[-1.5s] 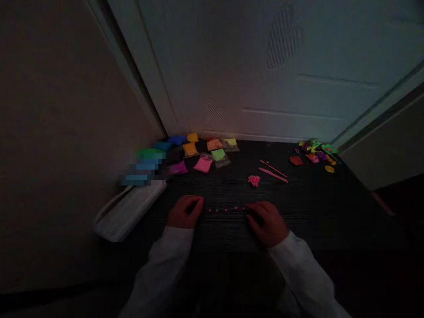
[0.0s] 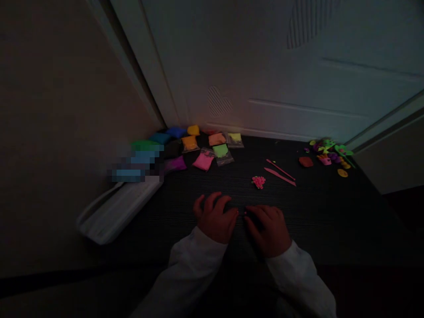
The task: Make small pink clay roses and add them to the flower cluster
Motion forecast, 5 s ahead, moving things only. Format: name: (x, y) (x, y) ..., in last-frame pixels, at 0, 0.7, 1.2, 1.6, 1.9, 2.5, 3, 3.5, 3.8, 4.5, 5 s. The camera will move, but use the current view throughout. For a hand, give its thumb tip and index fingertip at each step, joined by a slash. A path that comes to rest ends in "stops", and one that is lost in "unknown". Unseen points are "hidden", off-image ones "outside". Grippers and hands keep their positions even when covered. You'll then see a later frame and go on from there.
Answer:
small pink clay piece: (245, 213) (247, 213) (247, 213) (247, 213) (246, 211) hidden hidden hidden hidden (249, 209) (254, 210)
left hand: (236, 212)/(238, 212) (234, 213)/(237, 211) (234, 215)/(237, 212) (232, 211)/(234, 207) (230, 213)/(233, 207) (231, 212)/(235, 206) (230, 213)/(234, 207) (231, 214)/(234, 206) (230, 213)/(233, 206) (231, 213)/(233, 206) (250, 217)/(253, 212)
right hand: (250, 218)/(247, 208) (256, 215)/(250, 208) (256, 220)/(246, 213) (257, 222)/(248, 210) (258, 225)/(249, 210) (254, 227)/(245, 212) (252, 227)/(244, 213) (253, 226)/(244, 213) (255, 225)/(247, 211) (252, 211)/(250, 209) (259, 211)/(257, 209)

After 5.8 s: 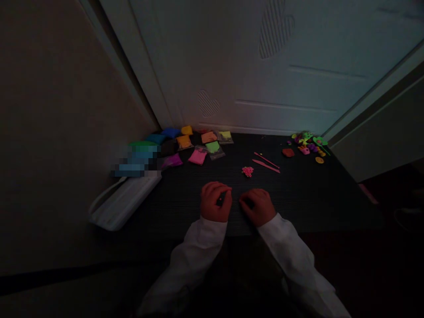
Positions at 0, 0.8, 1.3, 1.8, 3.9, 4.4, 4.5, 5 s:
small pink clay piece: (231, 189) (230, 190) (239, 195) stops
right hand: (243, 202)/(241, 201) (244, 199)/(242, 197) (242, 198)/(241, 198) (247, 201)/(240, 197) (252, 205)/(244, 197) stops

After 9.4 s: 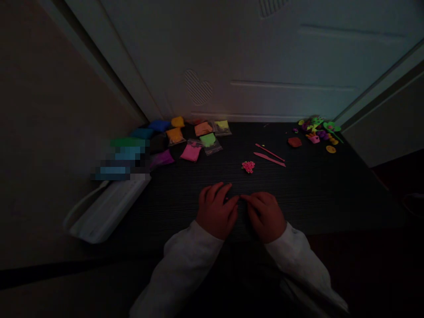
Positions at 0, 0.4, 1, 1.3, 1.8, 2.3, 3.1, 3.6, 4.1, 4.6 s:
left hand: (236, 207)/(240, 197) (236, 208)/(241, 198) (235, 208)/(241, 198) (236, 209)/(241, 198) (236, 208)/(240, 198) (226, 205)/(230, 195) (225, 209)/(230, 200) stops

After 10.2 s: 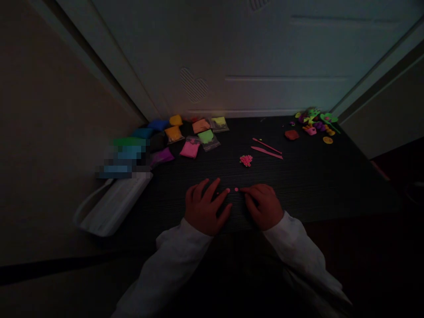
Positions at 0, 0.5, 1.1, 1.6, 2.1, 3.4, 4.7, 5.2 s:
left hand: (229, 206)/(229, 191) (232, 208)/(231, 191) (232, 209)/(231, 190) (232, 209)/(230, 189) (232, 209)/(231, 190) (231, 209)/(230, 191) (229, 206)/(225, 186) (214, 196)/(214, 190)
right hand: (248, 197)/(241, 190) (248, 197)/(240, 190) (241, 202)/(236, 187) (239, 203)/(236, 188) (241, 201)/(236, 187) (241, 200)/(237, 185) (238, 187)/(235, 179) (241, 186)/(236, 182)

